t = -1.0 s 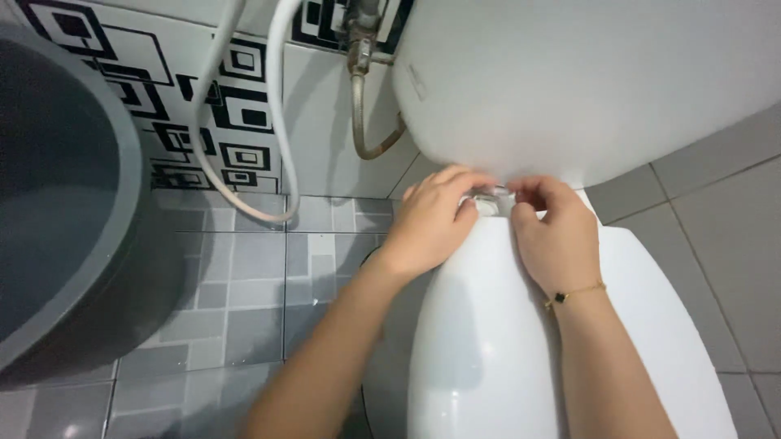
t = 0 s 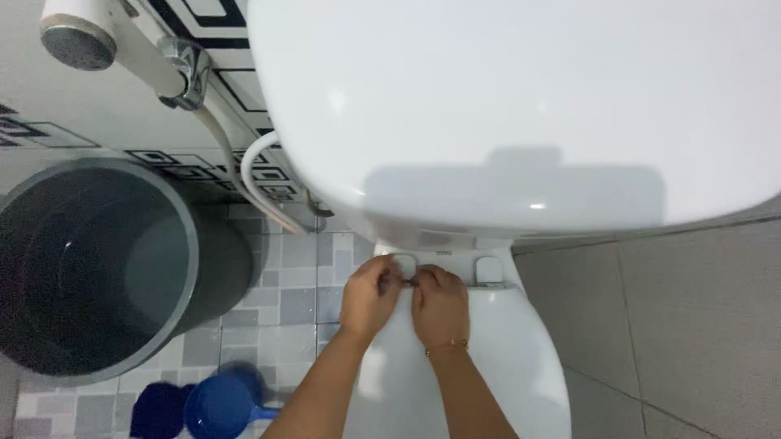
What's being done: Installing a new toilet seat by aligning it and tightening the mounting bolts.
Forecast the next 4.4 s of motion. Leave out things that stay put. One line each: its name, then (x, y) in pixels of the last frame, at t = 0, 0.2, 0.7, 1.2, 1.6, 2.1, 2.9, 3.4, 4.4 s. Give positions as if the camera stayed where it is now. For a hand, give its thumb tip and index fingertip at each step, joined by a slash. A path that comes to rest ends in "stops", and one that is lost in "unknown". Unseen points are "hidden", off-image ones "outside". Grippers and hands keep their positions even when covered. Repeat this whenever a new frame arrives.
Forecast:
white toilet lid: (454, 384) (454, 384) (454, 384) (454, 384) (454, 384) (427, 423) outside outside outside
white toilet seat ring: hidden hidden hidden hidden hidden hidden hidden outside (424, 411)
left hand: (398, 273)/(395, 261) (397, 274)/(391, 263) (396, 278)/(396, 268) (395, 283)/(388, 277) (389, 265)/(385, 257) (326, 385)/(302, 368) outside/(302, 420) (299, 304)/(315, 275) (342, 437)/(318, 419)
right hand: (419, 285)/(417, 279) (421, 285)/(420, 278) (411, 283)/(433, 290) (409, 287)/(429, 284) (427, 286)/(439, 268) (551, 385)/(560, 384) outside (729, 293)/(661, 281) outside

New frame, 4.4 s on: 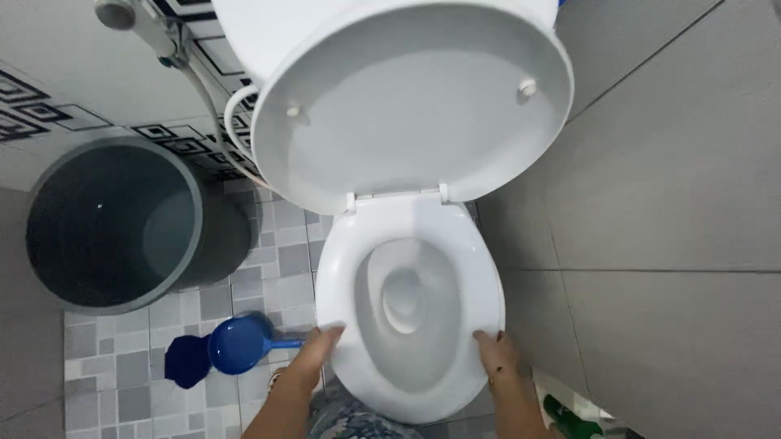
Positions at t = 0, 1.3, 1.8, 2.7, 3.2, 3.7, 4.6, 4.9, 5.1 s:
white toilet seat ring: (410, 309) (424, 163) (431, 162) (435, 324) (424, 304) (426, 306) (443, 314) (437, 315) (433, 298)
left hand: (341, 326)/(323, 324) (278, 174)/(294, 185) (280, 175)/(282, 185) (333, 326)/(337, 318) (361, 342)/(341, 336) (360, 342)/(354, 345) (354, 352)/(349, 352) (336, 288)/(340, 287) (337, 245)/(347, 245)
right hand: (474, 330)/(487, 328) (593, 118)/(547, 136) (599, 116)/(562, 142) (549, 321)/(546, 300) (475, 328)/(506, 325) (476, 336)/(504, 329) (488, 342)/(541, 328) (374, 258)/(407, 224) (371, 239)/(410, 210)

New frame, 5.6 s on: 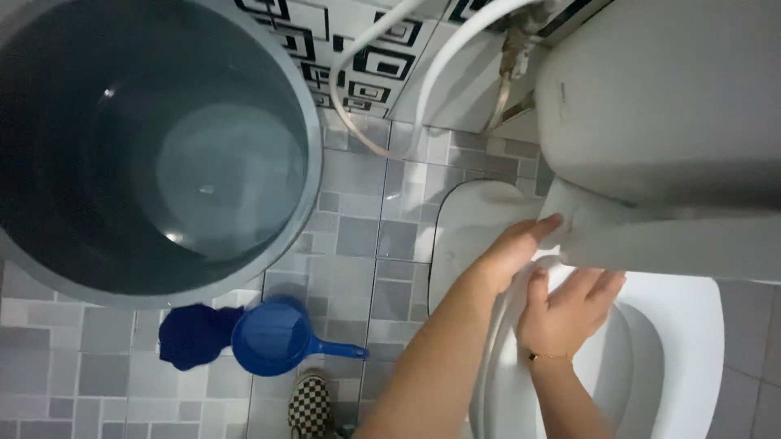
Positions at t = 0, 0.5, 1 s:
left hand: (555, 216)/(551, 222) (567, 214)/(570, 202) (574, 204)/(563, 215)

